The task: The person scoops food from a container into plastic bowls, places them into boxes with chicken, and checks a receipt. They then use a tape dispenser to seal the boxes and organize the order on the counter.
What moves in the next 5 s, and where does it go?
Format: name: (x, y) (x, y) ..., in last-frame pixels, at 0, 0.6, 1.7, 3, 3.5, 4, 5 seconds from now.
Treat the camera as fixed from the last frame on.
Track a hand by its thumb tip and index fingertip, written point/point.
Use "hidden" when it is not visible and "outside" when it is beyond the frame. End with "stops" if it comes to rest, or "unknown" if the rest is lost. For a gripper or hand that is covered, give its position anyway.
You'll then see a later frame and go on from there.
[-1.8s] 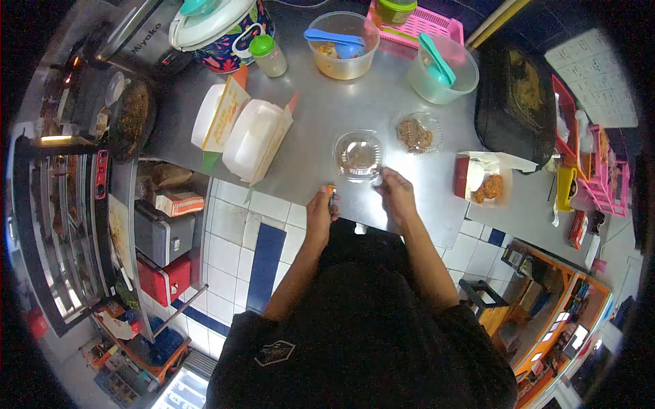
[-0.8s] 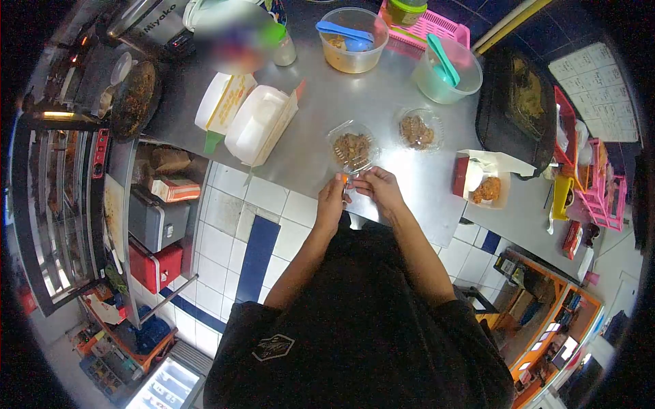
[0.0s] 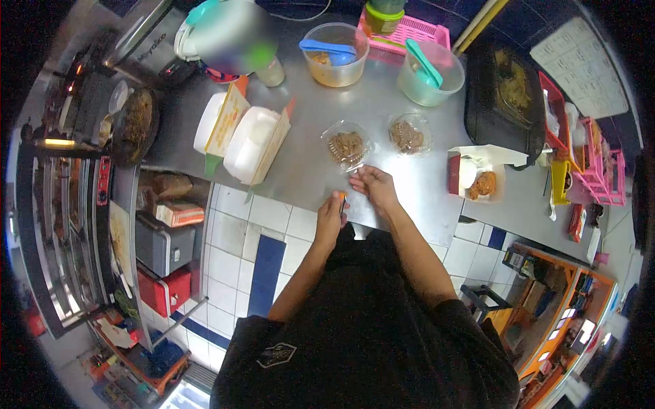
clear plastic bowl of food: (347, 145) (356, 139) (369, 163) (411, 170) stops
clear plastic bowl of food: (408, 134) (408, 134) (408, 134) (411, 137) (415, 170) (395, 198) (313, 155)
small orange stapler: (342, 206) (412, 167) (373, 87) stops
white paper takeaway box: (255, 144) (255, 144) (303, 157) (346, 157) (346, 157) (346, 157) (359, 160)
white paper takeaway box: (219, 123) (219, 123) (219, 123) (219, 123) (260, 139) (279, 134) (281, 138)
left hand: (335, 190)/(347, 196) (381, 206)/(374, 185) (271, 144)/(262, 134) (203, 138)/(184, 139) (275, 120)/(268, 119) (354, 197)/(345, 171) (251, 130)/(246, 134)
right hand: (363, 169)/(360, 171) (406, 162)/(403, 157) (374, 166)/(391, 166) (429, 128)/(429, 140) (433, 171)/(430, 175) (416, 199)/(419, 197) (400, 178)/(399, 182)

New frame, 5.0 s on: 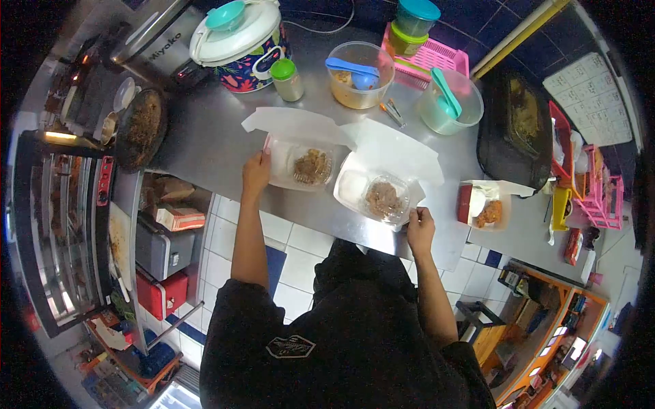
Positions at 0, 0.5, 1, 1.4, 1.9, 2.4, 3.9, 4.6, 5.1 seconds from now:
white paper takeaway box: (377, 186) (414, 194) (425, 197) (424, 198) (415, 194) (426, 195) stops
white paper takeaway box: (299, 158) (343, 175) (348, 176) stops
red box with chicken and rice: (485, 206) (485, 206) (485, 206) (485, 206) (485, 206) (484, 205) (530, 221) stops
left hand: (268, 148)/(262, 150) (300, 169)/(303, 172) (386, 265)/(379, 263) (415, 221)/(419, 219) (409, 217)/(411, 218) (488, 219)/(485, 210) (590, 233)/(584, 232) (579, 241)/(580, 230) (575, 249)/(573, 242)
right hand: (415, 207)/(414, 209) (450, 200)/(445, 194) (460, 182)/(453, 188) (458, 185)/(451, 189) (443, 196)/(440, 194) (512, 219)/(516, 214) (580, 250)/(578, 239) (623, 229)/(621, 227) (598, 247)/(599, 246)

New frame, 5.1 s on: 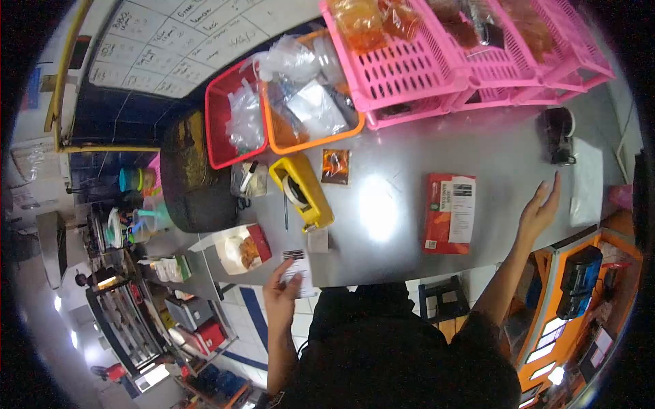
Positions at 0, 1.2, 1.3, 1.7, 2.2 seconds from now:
paper receipt: (298, 272) (247, 376) (239, 370) (217, 335) (195, 312)
orange sauce sachet: (335, 166) (308, 192) (305, 195) (240, 234) (194, 263)
left hand: (299, 275)/(292, 260) (265, 389)/(230, 370) (258, 383)/(225, 364) (228, 350)/(207, 329) (204, 326)/(188, 305)
right hand: (542, 178)/(555, 168) (321, 186)/(325, 169) (309, 190)/(316, 172) (220, 263)/(214, 256) (200, 185)/(204, 178)

